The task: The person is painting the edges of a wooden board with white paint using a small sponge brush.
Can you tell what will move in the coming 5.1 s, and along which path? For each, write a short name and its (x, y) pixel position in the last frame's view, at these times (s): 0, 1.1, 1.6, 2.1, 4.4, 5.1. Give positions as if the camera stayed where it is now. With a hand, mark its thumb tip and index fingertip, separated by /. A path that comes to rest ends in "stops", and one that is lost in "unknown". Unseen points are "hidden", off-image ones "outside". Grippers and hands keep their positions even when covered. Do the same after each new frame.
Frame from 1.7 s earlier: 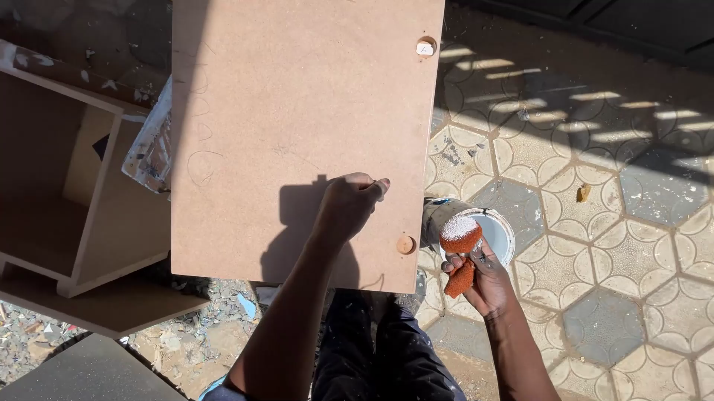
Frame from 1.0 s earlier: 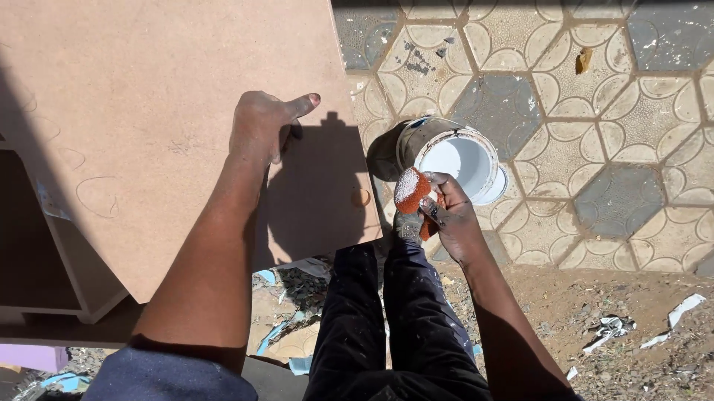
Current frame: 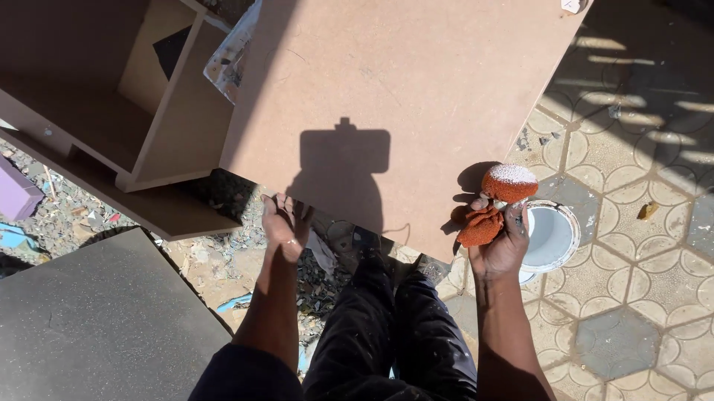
orange sponge brush: (504, 192) (526, 236) (500, 259) (538, 240) (497, 237) (502, 239)
wooden board: (396, 84) (368, 121) (383, 117) stops
left hand: (265, 197)/(286, 198) (367, 257)/(378, 249) (474, 169)/(449, 148) (505, 156)/(497, 105) (495, 154)/(486, 112) (514, 165)/(495, 114)
right hand: (514, 201)/(503, 194) (540, 247)/(527, 232) (516, 280)/(504, 246) (547, 246)/(547, 226) (497, 257)/(497, 245) (500, 244)/(505, 237)

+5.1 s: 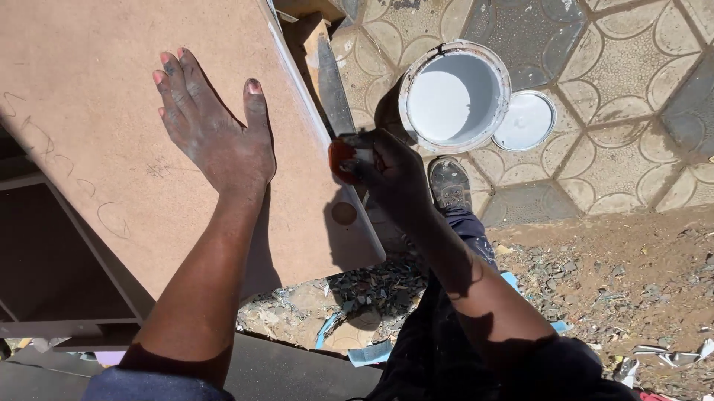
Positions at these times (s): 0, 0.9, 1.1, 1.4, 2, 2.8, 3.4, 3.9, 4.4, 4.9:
orange sponge brush: (348, 159) (366, 168) (390, 193) (372, 226) (398, 307) (394, 252) (438, 92) (439, 92) (439, 119) (449, 114)
left hand: (252, 85)/(181, 57) (259, 103)/(191, 75) (282, 126)/(219, 94) (286, 102)/(214, 63) (288, 105)/(213, 64) (285, 105)/(212, 63) (347, 179)/(347, 157) (432, 201)/(419, 179) (425, 166)/(421, 157) (415, 166)/(422, 154)
right hand: (348, 167)/(354, 153) (385, 168)/(362, 167) (405, 205)/(398, 199) (378, 236)/(377, 215) (400, 299)/(394, 282) (400, 250)/(395, 233) (438, 104)/(442, 81) (441, 89)/(445, 79) (444, 102)/(446, 106) (451, 101)/(456, 106)

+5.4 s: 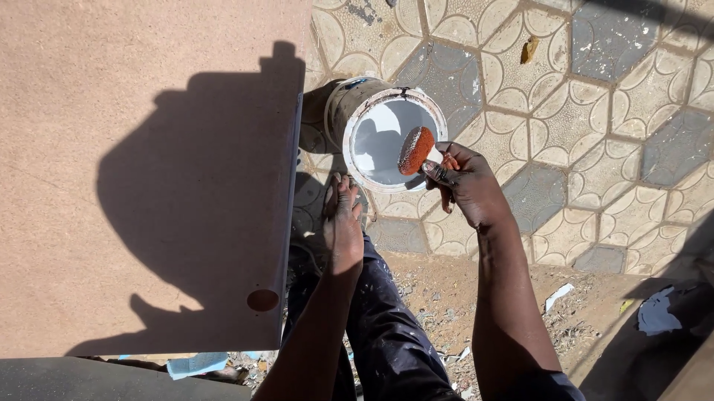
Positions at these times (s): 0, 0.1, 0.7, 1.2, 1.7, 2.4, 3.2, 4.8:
orange sponge brush: (418, 151) (425, 155) (412, 162) (414, 149) (398, 170) (346, 168) outside hidden
left hand: (343, 185)/(336, 174) (341, 176)/(330, 166) (390, 219)/(388, 198) (360, 172)/(360, 177) (330, 173)/(346, 182) outside outside outside
right hand: (424, 165)/(426, 152) (431, 170)/(435, 159) (435, 184)/(414, 144) (425, 151)/(427, 140) (411, 152)/(400, 151) (359, 172)/(360, 144) outside unknown

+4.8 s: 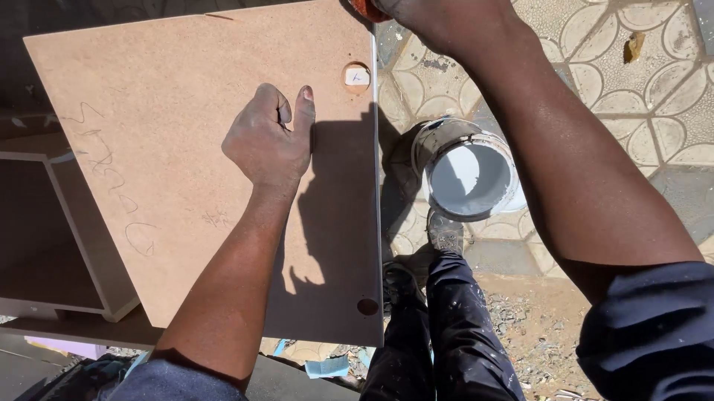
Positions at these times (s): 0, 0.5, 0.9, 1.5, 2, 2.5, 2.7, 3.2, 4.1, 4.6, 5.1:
orange sponge brush: hidden (363, 207) (370, 156) (381, 72) (362, 262) (370, 6) (373, 115) (393, 41) (391, 215) (384, 137) (392, 307)
left hand: (303, 89)/(281, 123) (304, 97)/(288, 120) (305, 93)/(282, 120) (324, 97)/(283, 103) (338, 93)/(289, 102) (342, 98)/(291, 104) (337, 94)/(289, 103) (338, 96)/(290, 109) (342, 104)/(290, 120) (378, 152)/(318, 131) (362, 195)/(318, 149)

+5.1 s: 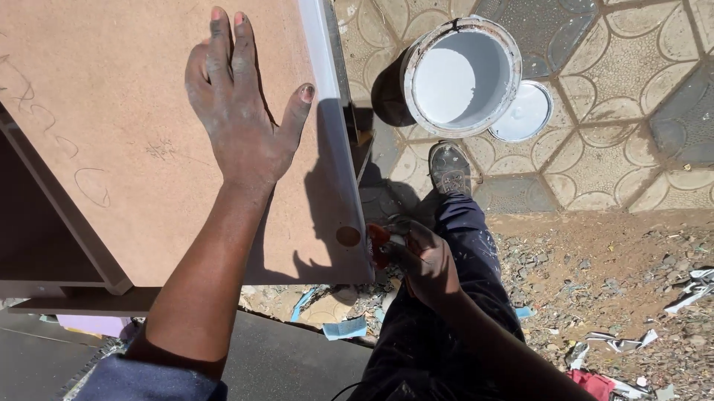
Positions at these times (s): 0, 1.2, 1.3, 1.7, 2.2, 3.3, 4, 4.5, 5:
orange sponge brush: (380, 244) (531, 172) (550, 121) (528, 18) (544, 15) (451, 85) (433, 74) (432, 107) (434, 117)
open can of white paint: (461, 78) (461, 78) (461, 78) (446, 83) (457, 82) (438, 81) (447, 84) stops
left hand: (310, 90)/(244, 33) (439, 222)/(432, 194) (444, 208)/(432, 184) (404, 115)/(412, 123) (417, 126)/(417, 127) (399, 128)/(394, 124) (404, 144)/(402, 135) (392, 149)/(403, 137) (396, 153)/(409, 138)
right hand: (383, 249)/(381, 231) (531, 183)/(533, 172) (551, 134)/(549, 130) (538, 26)/(523, 30) (555, 25)/(542, 28) (453, 83)/(459, 67) (435, 82)/(439, 62) (434, 91)/(436, 97) (438, 94)/(441, 100)

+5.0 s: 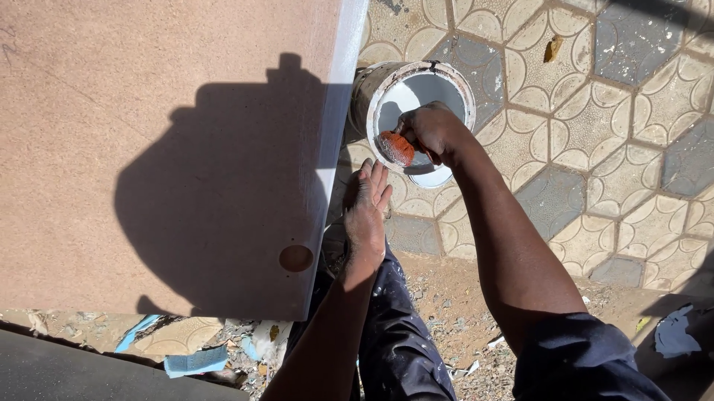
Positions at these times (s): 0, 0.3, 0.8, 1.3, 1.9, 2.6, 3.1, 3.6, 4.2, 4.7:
orange sponge brush: (396, 148) (430, 166) (357, 222) (376, 125) (340, 250) (343, 228) outside (351, 231) (336, 167) outside
left hand: (359, 174)/(366, 162) (368, 220)/(364, 206) (268, 112)/(224, 183) (242, 85)/(194, 157) (245, 77)/(195, 152) (288, 13)/(214, 60) (288, 26)/(210, 54) (270, 11)/(206, 47) (276, 13)/(205, 49) (149, 9)/(194, 33)
right hand: (407, 128)/(407, 134) (450, 167)/(426, 142) (355, 238)/(366, 215) (376, 139)/(393, 122) (343, 249)/(349, 234) (350, 238)/(357, 240) outside (351, 231)/(351, 216) (337, 205)/(330, 189) outside

